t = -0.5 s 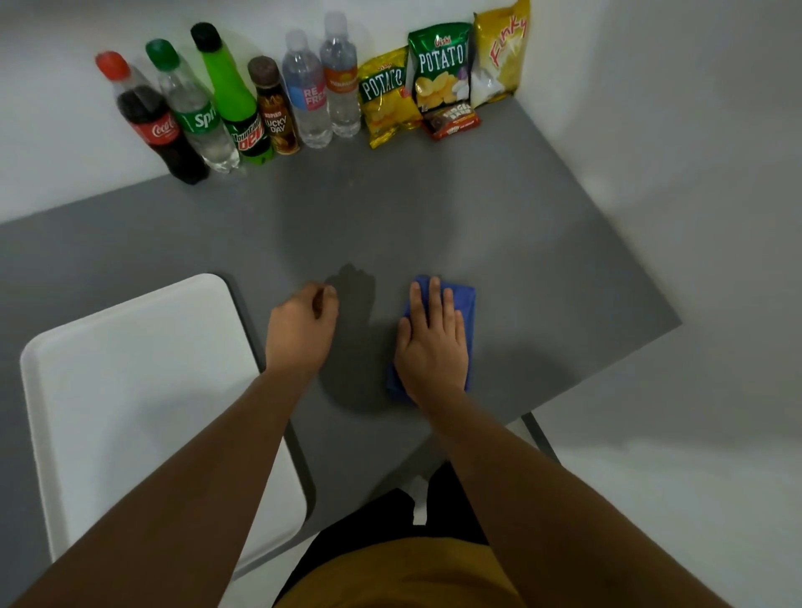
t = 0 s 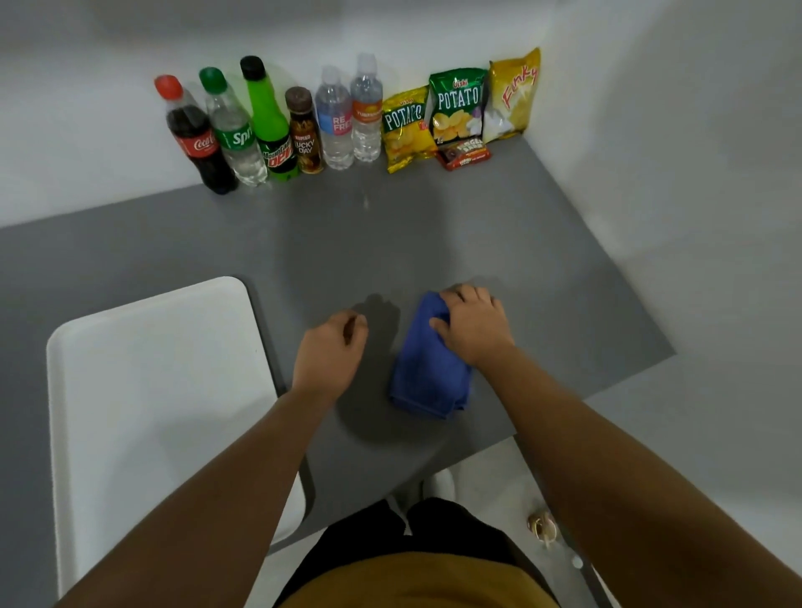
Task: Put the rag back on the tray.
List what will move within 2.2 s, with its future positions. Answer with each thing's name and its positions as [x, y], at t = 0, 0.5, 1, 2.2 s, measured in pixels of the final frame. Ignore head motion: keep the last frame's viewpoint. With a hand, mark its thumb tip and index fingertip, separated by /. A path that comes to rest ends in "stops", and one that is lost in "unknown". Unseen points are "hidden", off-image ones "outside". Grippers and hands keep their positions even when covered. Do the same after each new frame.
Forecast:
blue folded rag: [431, 360] [443, 358] [442, 374] [225, 514]
left hand: [359, 316]/[358, 330] [435, 367]/[409, 354] [416, 382]/[405, 390] [173, 490]/[181, 499]
right hand: [434, 317]/[444, 293] [458, 316]/[459, 308] [482, 328]/[482, 330] [296, 470]/[299, 464]

